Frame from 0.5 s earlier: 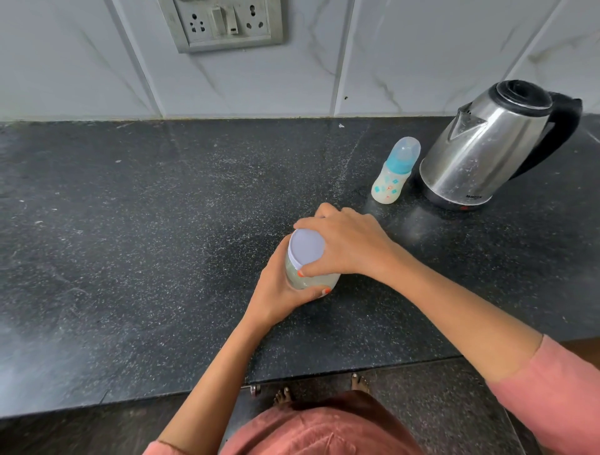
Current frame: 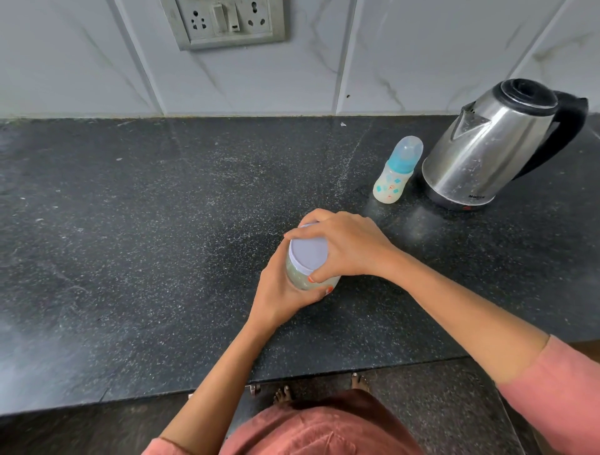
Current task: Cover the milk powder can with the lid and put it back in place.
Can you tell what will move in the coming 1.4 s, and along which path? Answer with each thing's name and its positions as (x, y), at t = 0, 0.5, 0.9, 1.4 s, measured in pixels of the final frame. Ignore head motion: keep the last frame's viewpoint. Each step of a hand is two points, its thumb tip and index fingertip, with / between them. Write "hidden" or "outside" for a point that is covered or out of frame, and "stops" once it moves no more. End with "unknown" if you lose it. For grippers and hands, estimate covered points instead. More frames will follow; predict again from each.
clear milk powder jar: (310, 269) (313, 269) (315, 265) (305, 192)
round lavender lid: (311, 249) (319, 248) (317, 247) (307, 171)
left hand: (331, 289)/(311, 236) (332, 295)/(304, 231) (321, 293)/(297, 240) (304, 215)/(291, 177)
right hand: (307, 276)/(280, 232) (321, 283)/(305, 214) (316, 297)/(327, 235) (310, 215)/(319, 172)

